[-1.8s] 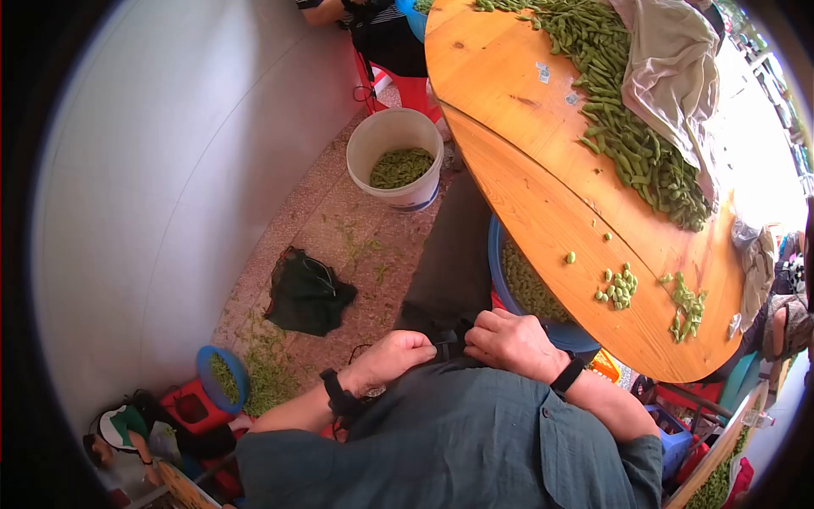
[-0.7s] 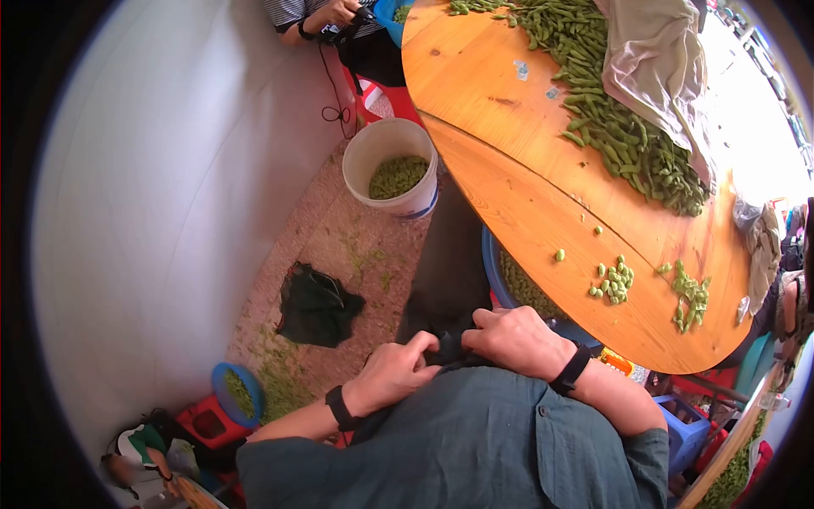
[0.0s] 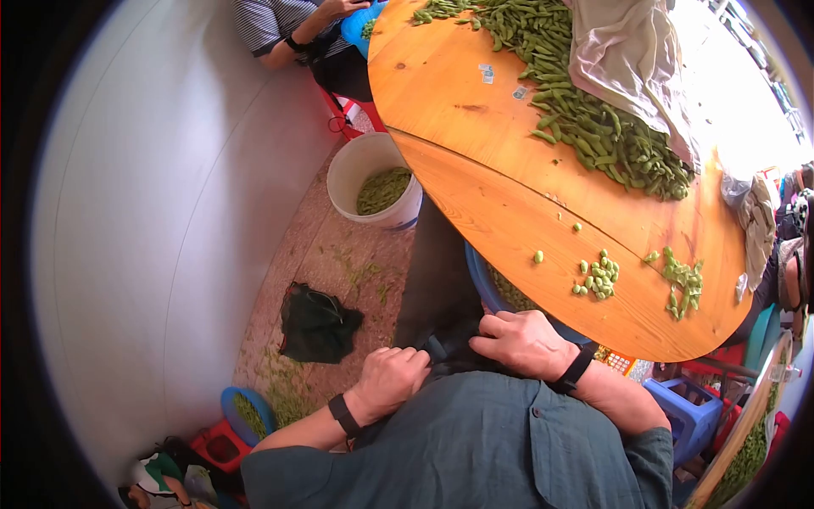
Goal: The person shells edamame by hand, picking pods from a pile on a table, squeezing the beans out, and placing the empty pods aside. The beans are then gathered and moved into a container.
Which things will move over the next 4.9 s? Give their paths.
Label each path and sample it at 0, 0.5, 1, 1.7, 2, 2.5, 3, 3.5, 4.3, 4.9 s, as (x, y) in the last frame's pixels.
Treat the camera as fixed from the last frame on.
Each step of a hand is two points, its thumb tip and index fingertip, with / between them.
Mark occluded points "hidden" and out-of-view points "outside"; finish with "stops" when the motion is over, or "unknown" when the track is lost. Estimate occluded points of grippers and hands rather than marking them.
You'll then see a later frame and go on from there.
small black shelling tool: hidden hidden hidden hidden hidden hidden (639, 306) (656, 275) (653, 256) (641, 257)
left hand: (425, 373)/(421, 365) (441, 369)/(450, 357) (438, 361)/(437, 354) (420, 383)/(427, 373) (413, 384)/(422, 372) (384, 396)/(390, 372) (543, 269)/(550, 256) (592, 247)/(594, 231) (574, 152)/(579, 146) (621, 239)/(621, 237)
right hand: (491, 352)/(493, 347) (481, 343)/(489, 337) (481, 365)/(491, 351) (487, 376)/(491, 363) (491, 375)/(493, 362) (623, 309)/(630, 304) (652, 263)/(645, 250) (651, 274)/(647, 251) (651, 249)/(645, 240) (641, 255)/(637, 237)

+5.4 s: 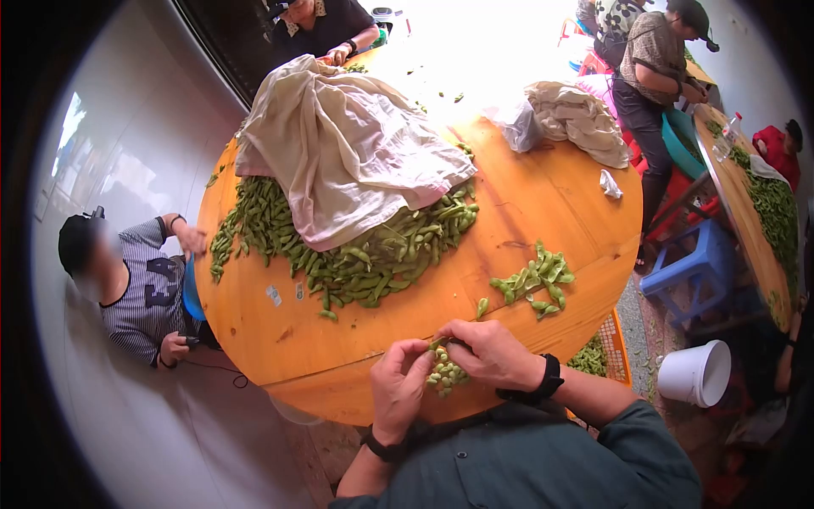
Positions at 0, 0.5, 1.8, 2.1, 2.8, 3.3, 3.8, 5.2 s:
green edamame pod: (436, 344) (445, 353) (451, 341) (457, 336) (505, 286) hidden hidden hidden
green edamame pod: (328, 314) (328, 314) (328, 314) (328, 314) (328, 314) (380, 328) (439, 340) (443, 353)
left hand: (428, 354)/(425, 347) (440, 357)/(434, 352) (442, 338)/(446, 335) (450, 344)/(453, 335) (439, 357)/(442, 346) (323, 323)/(321, 315) (431, 343)/(432, 336) (444, 359)/(436, 360)
right hand: (451, 345)/(444, 337) (453, 349)/(450, 342) (461, 343)/(460, 343) (471, 335)/(473, 335) (518, 289)/(514, 269) (504, 303)/(503, 294) (455, 348)/(448, 345) (453, 358)/(456, 350)

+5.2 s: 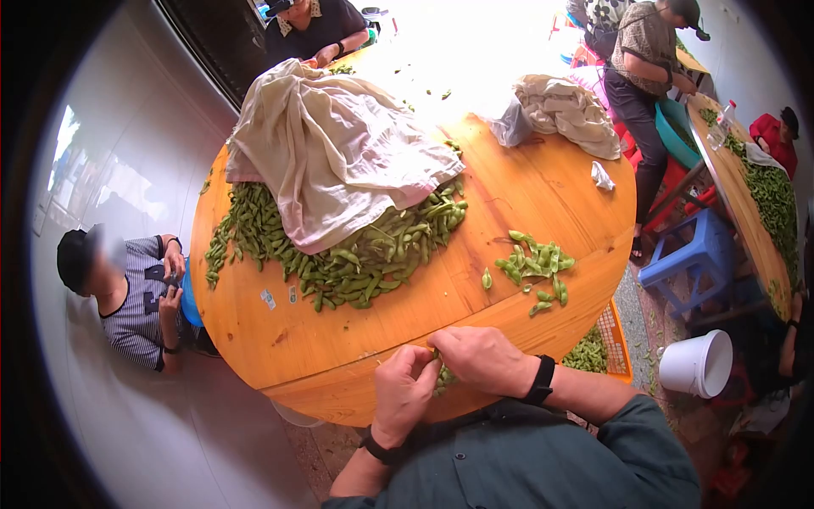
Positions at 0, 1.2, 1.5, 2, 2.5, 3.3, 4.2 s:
green edamame pod: (435, 352) (429, 346) (432, 339) (431, 338) (428, 343) (426, 344) (490, 273)
left hand: (436, 358)/(428, 359) (418, 339)/(430, 343) (425, 341)/(427, 342) (424, 345)/(427, 344) (423, 344)/(434, 353) (424, 350)/(426, 342) (368, 313)/(362, 297)
right hand: (444, 357)/(446, 350) (444, 344)/(440, 345) (438, 341)/(440, 343) (439, 342)/(436, 346) (434, 343)/(431, 338) (432, 344)/(434, 338) (506, 281)/(502, 269)

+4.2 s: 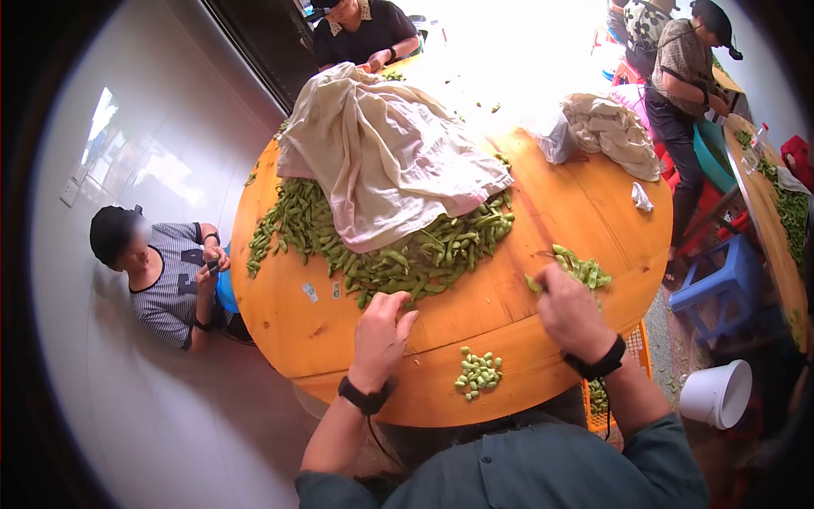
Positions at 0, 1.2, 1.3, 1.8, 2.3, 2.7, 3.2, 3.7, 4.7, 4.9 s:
green edamame pod: hidden (473, 338) (472, 340) (472, 344) (465, 344) (466, 342) (489, 323) (535, 283) hidden hidden
green edamame pod: hidden hidden hidden hidden hidden hidden hidden (446, 304) (479, 338) (531, 285)
left hand: (412, 314)/(407, 298) (468, 345)/(465, 340) (467, 345)/(464, 343) (469, 347)/(465, 347) (457, 340)/(466, 340) (463, 341)/(469, 346) (448, 335)/(447, 331) (437, 309)/(434, 296) (462, 343)/(462, 338) (409, 318)/(406, 307)
right hand: (547, 293)/(544, 281) (485, 341)/(481, 331) (484, 344)/(481, 335) (481, 344)/(476, 342) (479, 341)/(478, 337) (472, 344)/(474, 334) (481, 339)/(487, 319) (536, 292)/(535, 278) (489, 340)/(485, 330) (542, 292)/(538, 282)

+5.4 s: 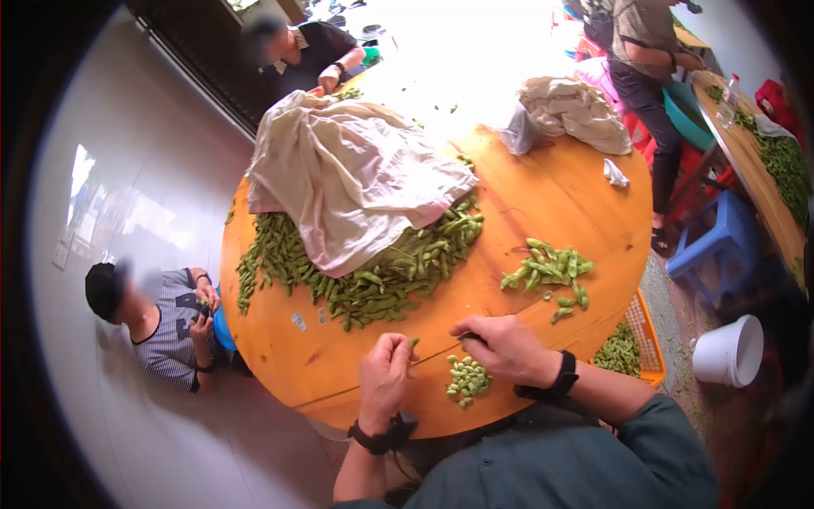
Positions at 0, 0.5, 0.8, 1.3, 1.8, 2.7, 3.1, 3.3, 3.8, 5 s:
green edamame pod: (413, 342) (452, 346) (452, 349) (455, 353) (461, 350) (453, 342) (452, 346) (452, 351) (451, 347) (464, 347)
left hand: (409, 342)/(411, 349) (445, 350)/(446, 351) (447, 350)/(445, 353) (442, 346)/(447, 355) (458, 353)/(453, 347) (442, 338)/(445, 338) (446, 344)/(455, 350) (447, 347)/(457, 355) (447, 345)/(461, 354) (455, 352)/(452, 347)
right hand: (469, 339)/(461, 331) (466, 347)/(460, 340) (465, 349)/(462, 341) (464, 348)/(464, 345) (471, 347)/(466, 343) (458, 338)/(466, 343) (457, 344)/(451, 337) (456, 350)/(449, 341) (457, 352)/(457, 341) (467, 346)/(464, 333)

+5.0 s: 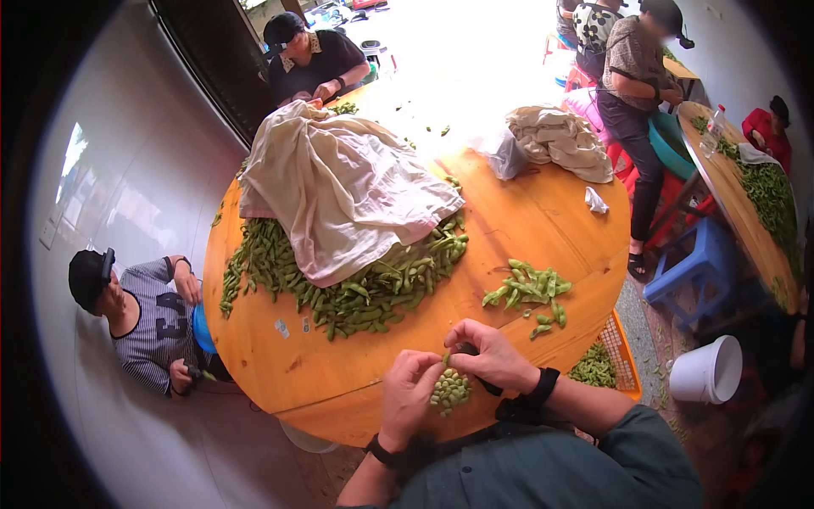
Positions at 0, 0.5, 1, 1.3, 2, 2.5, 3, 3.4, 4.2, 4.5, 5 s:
small black shelling tool: (468, 350) (467, 359) (466, 357) (465, 356) (462, 353) (453, 360) (462, 352) (457, 362) stops
green edamame pod: (446, 359) (442, 365) (495, 298) hidden hidden hidden hidden hidden hidden hidden hidden
green edamame pod: hidden hidden hidden hidden (375, 353) (440, 356) (433, 359) (432, 363) stops
left hand: (438, 364)/(435, 359) (438, 368)/(442, 358) (405, 360)/(404, 349) (364, 327)/(361, 313) (370, 338)/(369, 339) (428, 356)/(433, 344) (425, 367)/(424, 359) (428, 371)/(430, 366) (428, 372)/(439, 374) (438, 371)/(435, 367) (428, 366)/(436, 365)
right hand: (450, 358)/(447, 345) (454, 364)/(450, 353) (509, 304)/(505, 292) (472, 350)/(459, 339) (453, 355)/(446, 346) (444, 363)/(445, 357) (453, 353)/(445, 347) (445, 362)/(438, 355) (446, 369)/(442, 364) stops

